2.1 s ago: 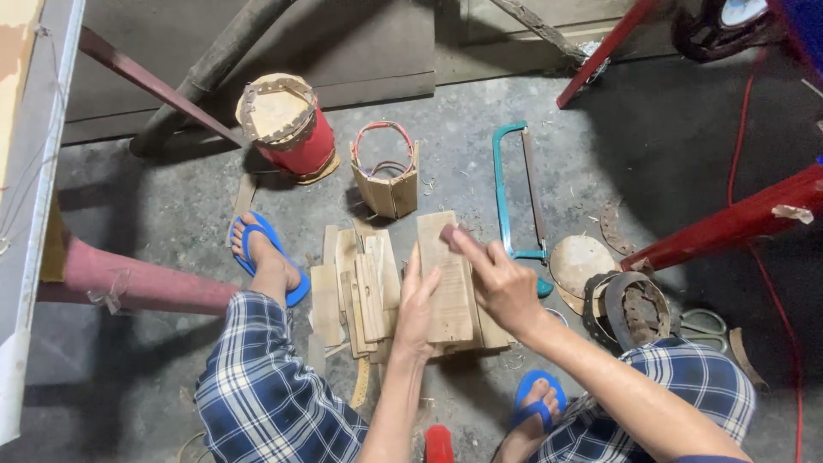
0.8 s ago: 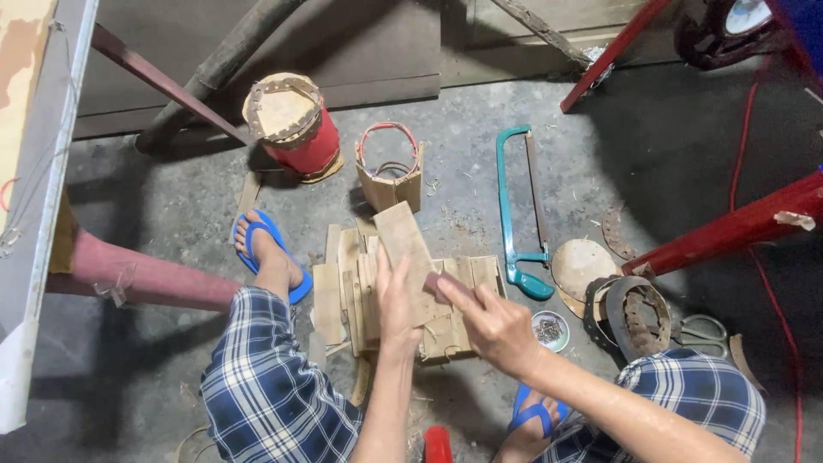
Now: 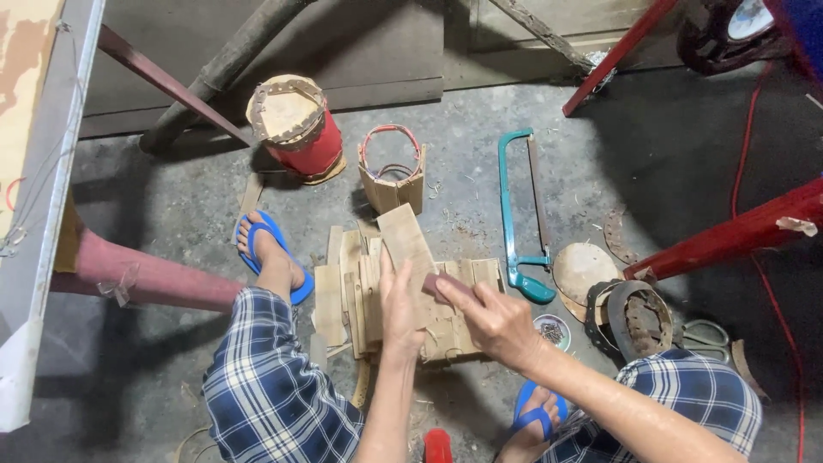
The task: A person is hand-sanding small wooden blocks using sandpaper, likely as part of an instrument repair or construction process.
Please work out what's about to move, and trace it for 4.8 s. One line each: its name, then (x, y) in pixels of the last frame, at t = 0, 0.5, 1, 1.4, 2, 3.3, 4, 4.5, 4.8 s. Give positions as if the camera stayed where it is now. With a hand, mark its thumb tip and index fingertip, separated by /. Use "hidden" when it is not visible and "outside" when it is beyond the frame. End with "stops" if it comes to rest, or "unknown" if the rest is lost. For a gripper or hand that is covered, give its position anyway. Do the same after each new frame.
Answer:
flat wooden block: (414, 264) (435, 269) (471, 281) (480, 284) (469, 285) (469, 280) (464, 282) stops
folded maroon sandpaper: (437, 286) (446, 259) (495, 195) (501, 201) (476, 216) (478, 212) (470, 219) (465, 227) (464, 228)
left hand: (401, 261)/(380, 247) (431, 257)/(404, 238) (461, 268)/(483, 269) (469, 272)/(508, 283) (467, 278)/(476, 265) (467, 279)/(471, 260) (459, 272)/(474, 258) stops
right hand: (468, 300)/(440, 283) (473, 278)/(447, 259) (500, 203)/(496, 171) (489, 212)/(493, 182) (489, 235)/(482, 211) (490, 230)/(483, 206) (485, 239)/(475, 218) (481, 250)/(471, 227) (481, 249)/(469, 227)

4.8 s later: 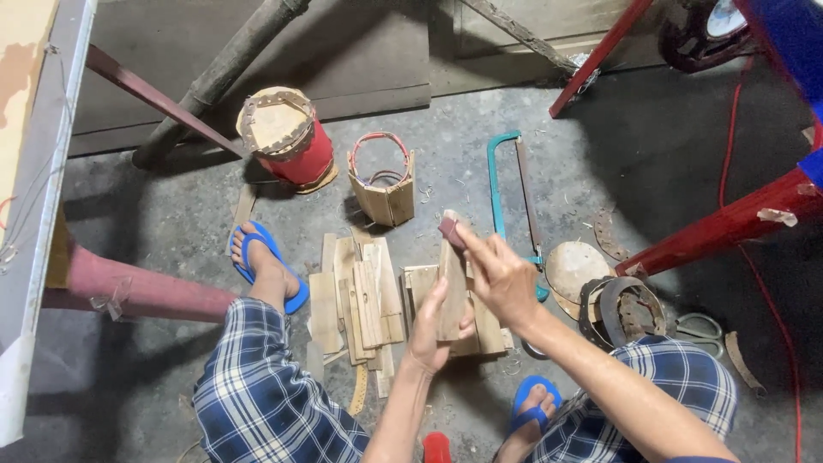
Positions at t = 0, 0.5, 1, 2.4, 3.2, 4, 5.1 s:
flat wooden block: (451, 283) (443, 273) (402, 265) (421, 262) (403, 261) (444, 285) (454, 294)
folded maroon sandpaper: (453, 231) (494, 219) (448, 278) (460, 278) (440, 279) (444, 252) (455, 230)
left hand: (444, 278)/(459, 262) (428, 274)/(458, 254) (413, 266)/(387, 243) (448, 282)/(411, 241) (443, 291)/(400, 241) (421, 270)/(464, 279) (434, 270)/(490, 292)
right hand: (471, 252)/(458, 230) (502, 216)/(485, 205) (446, 285)/(430, 263) (436, 293)/(441, 288) (451, 283)/(456, 289) (469, 256)/(445, 245) (476, 246)/(457, 232)

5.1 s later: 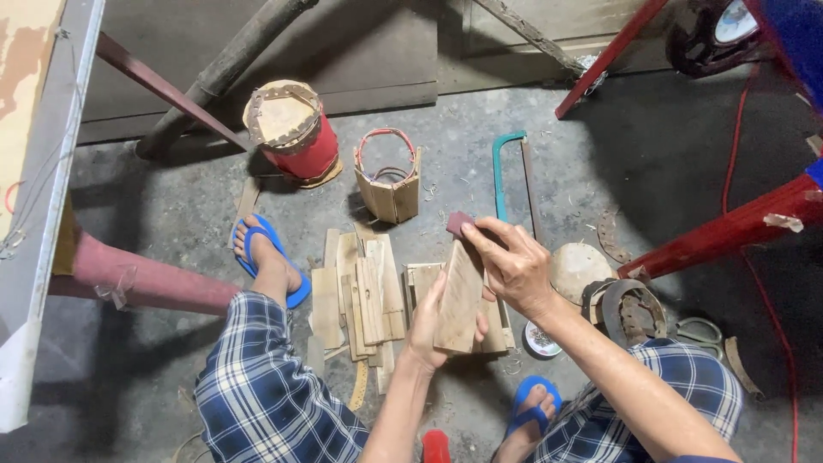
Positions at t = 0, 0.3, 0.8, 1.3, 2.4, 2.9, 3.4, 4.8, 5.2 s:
flat wooden block: (459, 291) (460, 288) (458, 288) (461, 289) (454, 284) (439, 279) (442, 277) (421, 269) (418, 263)
folded maroon sandpaper: (462, 226) (461, 221) (458, 227) (462, 222) (487, 202) (461, 236) (449, 248) (474, 236) (461, 247)
left hand: (439, 266)/(495, 289) (438, 266)/(493, 289) (436, 266)/(493, 289) (440, 273)/(491, 295) (435, 268)/(488, 285) (420, 267)/(469, 272) (417, 262)/(472, 275) (400, 258)/(441, 248) (407, 262)/(385, 240)
right hand: (483, 244)/(463, 228) (485, 233)/(463, 220) (485, 236)/(461, 227) (493, 231)/(466, 223) (511, 216)/(492, 200) (487, 247)/(463, 234) (481, 254)/(453, 247) (475, 237)/(465, 229) (461, 256)/(463, 251)

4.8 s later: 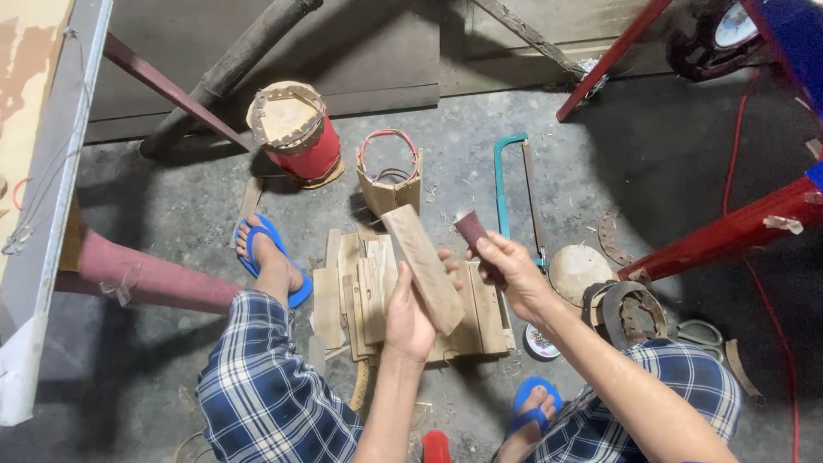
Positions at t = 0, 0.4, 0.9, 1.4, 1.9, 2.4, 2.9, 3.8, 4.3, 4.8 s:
flat wooden block: (423, 269) (421, 263) (484, 309) (452, 287) stops
folded maroon sandpaper: (476, 237) (463, 247) (501, 212) (467, 243) (464, 245) (461, 240) (462, 236) (463, 232) (465, 233) (471, 224)
left hand: (402, 258)/(443, 248) (409, 261)/(388, 239) (486, 312)/(485, 263) (452, 280)/(437, 246) (449, 280)/(434, 245) (451, 281)/(436, 245) (446, 279)/(434, 246) (444, 281)/(434, 246) (446, 278)/(436, 240) (453, 282)/(450, 248)
right hand: (477, 237)/(467, 229) (463, 256)/(465, 251) (490, 238)/(490, 212) (491, 257)/(472, 240) (492, 254)/(469, 242) (493, 246)/(467, 238) (492, 243)/(468, 234) (475, 244)/(466, 226) (468, 247)/(467, 226) (479, 234)/(474, 221)

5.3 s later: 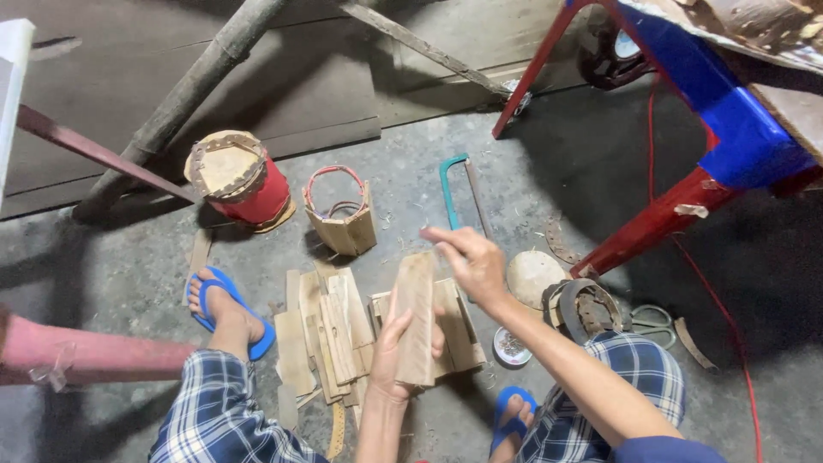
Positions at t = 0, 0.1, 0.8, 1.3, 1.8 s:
folded maroon sandpaper: (431, 237) (437, 231) (421, 252) stops
right hand: (441, 240)/(425, 233) (447, 238)/(435, 223) (436, 259)/(425, 244) stops

